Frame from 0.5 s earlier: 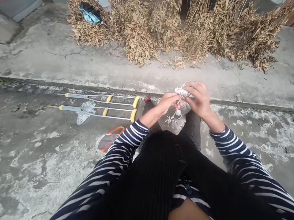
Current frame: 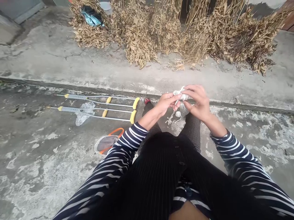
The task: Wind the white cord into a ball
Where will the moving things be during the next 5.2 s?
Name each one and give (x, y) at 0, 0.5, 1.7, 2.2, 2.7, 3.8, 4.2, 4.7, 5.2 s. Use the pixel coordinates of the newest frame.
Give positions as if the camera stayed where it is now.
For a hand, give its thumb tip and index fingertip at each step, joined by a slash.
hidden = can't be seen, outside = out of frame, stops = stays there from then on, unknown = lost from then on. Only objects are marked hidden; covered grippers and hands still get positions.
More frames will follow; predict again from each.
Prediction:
white cord bundle: (181, 95) (189, 88) (187, 77) (185, 76) hidden (202, 61) (192, 69) (199, 65) (207, 62)
left hand: (183, 94)/(181, 99) (185, 97)/(183, 101) (181, 92)/(180, 95) (179, 93)/(180, 96) (183, 80)/(180, 86) (196, 72)/(195, 78) (187, 76)/(188, 78) (188, 77)/(188, 81) (187, 85)/(189, 86)
right hand: (183, 100)/(180, 93) (187, 92)/(188, 85) (182, 83)/(188, 72) (181, 81)/(185, 72) unknown

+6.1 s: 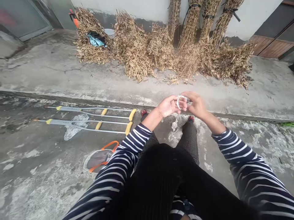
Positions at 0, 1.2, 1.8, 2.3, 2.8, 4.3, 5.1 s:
white cord bundle: (187, 101) (209, 80) (203, 107) (188, 115) hidden (178, 118) (214, 103)
left hand: (181, 97)/(186, 102) (161, 103)/(159, 107) (158, 73)/(155, 78) (181, 114)/(184, 108) (180, 111)/(178, 115) (177, 110)/(169, 113) (158, 104)/(157, 106)
right hand: (182, 103)/(179, 97) (208, 82)/(204, 78) (202, 110)/(197, 105) (189, 114)/(185, 111) unknown

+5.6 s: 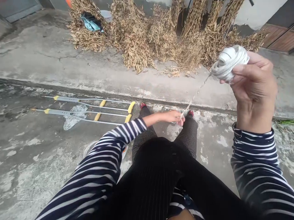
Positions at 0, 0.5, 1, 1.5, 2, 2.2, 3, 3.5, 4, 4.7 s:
white cord bundle: (231, 63) (231, 72) (221, 75) (227, 72) (211, 87) (204, 85) (205, 88) (202, 94) (205, 93) (204, 92)
left hand: (182, 120)/(183, 122) (179, 81)/(179, 84) (160, 93)/(160, 97) (196, 102)/(196, 104) (168, 86)/(170, 90) (187, 92)/(190, 90) (190, 98)/(185, 106) (182, 84)/(180, 87) (187, 104)/(185, 108) (190, 97)/(189, 103)
right hand: (227, 71)/(231, 59) (229, 80)/(233, 64) (218, 80)/(223, 66) (225, 78)/(230, 64) (211, 89)/(208, 82) (205, 88)/(201, 80) (206, 91)/(205, 82) (205, 97)/(202, 89) (206, 95)/(204, 83) (206, 96)/(206, 84)

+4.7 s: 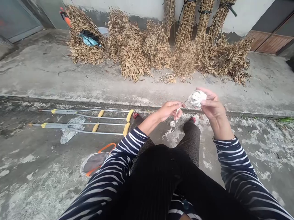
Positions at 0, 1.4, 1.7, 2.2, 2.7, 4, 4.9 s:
white cord bundle: (197, 98) (187, 99) (194, 97) (191, 92) (190, 95) (184, 94) (182, 102)
left hand: (185, 104)/(184, 109) (178, 103)/(176, 108) (178, 102)/(176, 106) (189, 99)/(188, 101) (182, 99)/(183, 103) (190, 125)/(190, 127) (185, 127)/(183, 132)
right hand: (198, 102)/(198, 90) (186, 100)/(190, 92) (192, 99)/(197, 89) (189, 95)/(193, 86) (191, 96)/(190, 90) (184, 100)/(185, 90) (182, 108)/(183, 97)

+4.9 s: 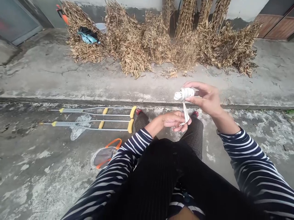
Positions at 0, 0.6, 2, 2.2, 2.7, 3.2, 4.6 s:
white cord bundle: (184, 94) (195, 83) (183, 109) (183, 104) (202, 90) hidden (194, 114)
left hand: (187, 120)/(186, 125) (172, 106)/(174, 114) (174, 99)/(181, 97) (174, 100)/(180, 100) (168, 117)/(165, 120) (149, 81)/(152, 83) (174, 100)/(176, 100)
right hand: (184, 100)/(185, 89) (192, 87)/(197, 77) (176, 112)/(174, 101) (177, 109)/(176, 101) (201, 92)/(199, 85) unknown

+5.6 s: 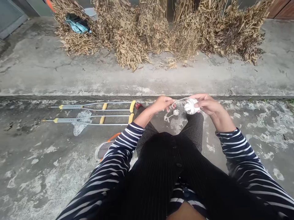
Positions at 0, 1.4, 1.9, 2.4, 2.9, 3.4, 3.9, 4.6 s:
white cord bundle: (192, 106) (186, 108) (190, 99) (184, 108) (189, 99) (188, 104) (185, 114) (196, 84)
left hand: (178, 101)/(175, 105) (176, 101)/(168, 109) (172, 107)/(173, 107) (177, 95)/(169, 101) (181, 101)/(182, 100) (182, 101)/(184, 101) (180, 111)/(180, 111) (180, 111)/(181, 114)
right hand: (193, 107)/(188, 101) (187, 111)/(183, 104) (190, 103)/(185, 96) (185, 112)/(178, 100) (189, 102)/(188, 93) (189, 105)/(184, 97) (187, 118)/(182, 107) (195, 84)/(193, 78)

